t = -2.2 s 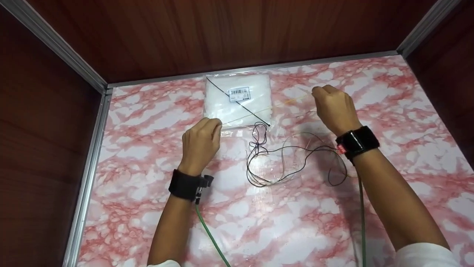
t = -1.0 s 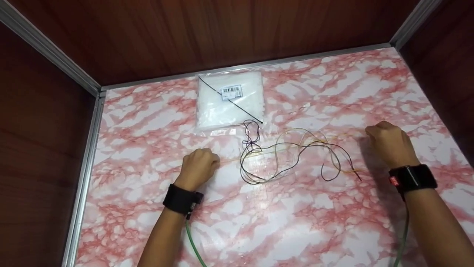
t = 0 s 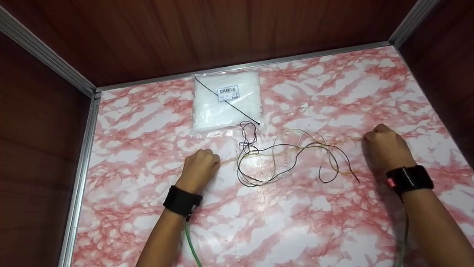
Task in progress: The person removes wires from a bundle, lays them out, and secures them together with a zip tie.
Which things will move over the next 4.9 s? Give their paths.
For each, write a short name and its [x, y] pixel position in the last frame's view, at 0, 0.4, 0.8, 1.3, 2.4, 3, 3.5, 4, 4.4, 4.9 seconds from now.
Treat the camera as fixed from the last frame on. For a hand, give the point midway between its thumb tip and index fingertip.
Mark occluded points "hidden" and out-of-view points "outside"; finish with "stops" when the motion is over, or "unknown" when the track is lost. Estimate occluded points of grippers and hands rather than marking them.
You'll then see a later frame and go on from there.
left hand: [219, 162] [220, 160] [238, 138] [244, 131] [251, 135] [244, 143] [241, 152] [233, 157] [230, 160] [228, 160]
right hand: [369, 140] [365, 137] [363, 132] [343, 132] [297, 131] [325, 127] [336, 128] [352, 131] [349, 138] [347, 137]

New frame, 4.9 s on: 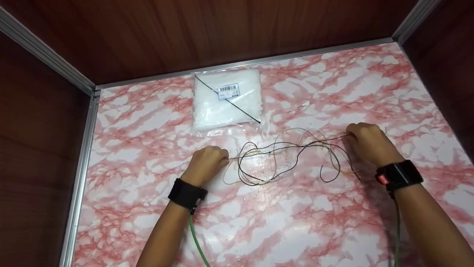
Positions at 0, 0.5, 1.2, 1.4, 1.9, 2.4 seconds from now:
bundle of thin colored wires: [289, 154] [286, 155] [283, 157] [278, 160] stops
black zip tie: [227, 100] [227, 100] [227, 100] [227, 100] [226, 100] [240, 108]
right hand: [349, 136] [340, 137] [318, 125] [285, 123] [265, 122] [283, 130]

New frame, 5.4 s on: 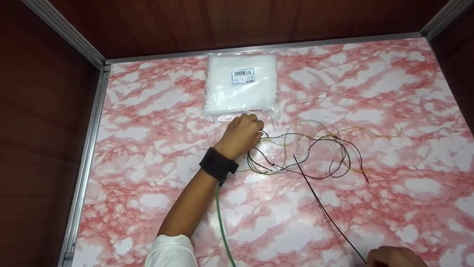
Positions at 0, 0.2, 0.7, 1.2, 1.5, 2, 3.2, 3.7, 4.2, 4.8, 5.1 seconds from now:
black zip tie: [326, 211] [320, 202] [314, 188] [306, 177] [303, 175] [300, 174] [301, 169] [302, 169] [298, 168] [293, 163] [291, 161]
left hand: [263, 129] [270, 130] [274, 132] [280, 125] [280, 128] [285, 132] [286, 127] [285, 125] [295, 113] [300, 118] [297, 119]
right hand: [368, 265] [364, 255] [351, 238] [337, 225] [331, 222] [324, 221] [319, 216] [322, 213] [329, 196] [322, 174] [317, 157]

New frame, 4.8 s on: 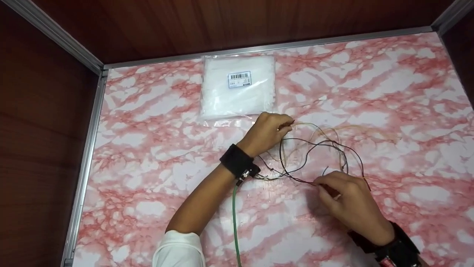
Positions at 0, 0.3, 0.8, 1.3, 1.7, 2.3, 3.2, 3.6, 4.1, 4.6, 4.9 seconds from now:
bundle of thin colored wires: [304, 156] [304, 156] [304, 156] [304, 156] [304, 156] [304, 156] [304, 156] [304, 156] [304, 156] [304, 156] [294, 153]
black zip tie: [287, 174] [286, 172] [290, 162] [288, 160] [286, 159] [288, 156] [287, 153] [287, 151] [286, 148] [284, 149] hidden
right hand: [319, 184] [314, 166] [303, 131] [297, 125] [295, 126] [292, 124] [292, 122] [292, 122] [291, 127] [291, 132] [288, 134]

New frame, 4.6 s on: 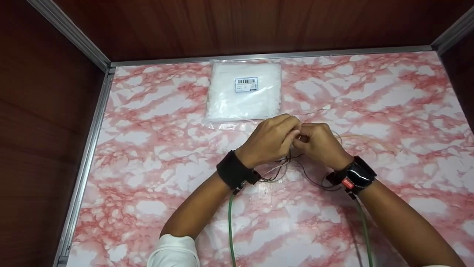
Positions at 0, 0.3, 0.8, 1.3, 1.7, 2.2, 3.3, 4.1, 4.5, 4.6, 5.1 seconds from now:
black zip tie: [290, 154] hidden hidden hidden [287, 152] [287, 152] [285, 146] [284, 148] [287, 143] [287, 144] [280, 147]
left hand: [302, 129] [304, 129] [306, 128] [306, 125] [299, 141] [294, 145] [290, 142] [285, 148] [288, 148] [289, 148] [283, 147]
right hand: [296, 138] [293, 140] [291, 142] [289, 144] [290, 145] [290, 144] [293, 152] [297, 154] [300, 154] [301, 154] [307, 154]

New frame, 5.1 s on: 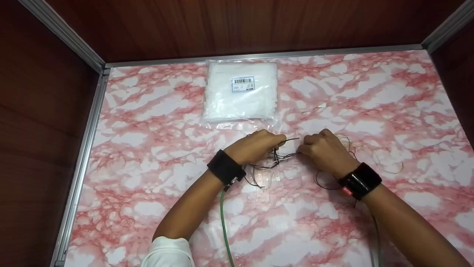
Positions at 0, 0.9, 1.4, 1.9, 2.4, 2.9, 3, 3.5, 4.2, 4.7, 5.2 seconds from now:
black zip tie: [278, 145] [276, 139] stops
left hand: [281, 145] [276, 144] [275, 144] [275, 145] [273, 144] [269, 143] [269, 141] [268, 137] [275, 134] [273, 136] [278, 136]
right hand: [304, 152] [311, 151] [306, 154] [285, 146] [274, 147] [271, 149] [271, 149] [272, 148] [267, 144] [270, 144] [277, 152]

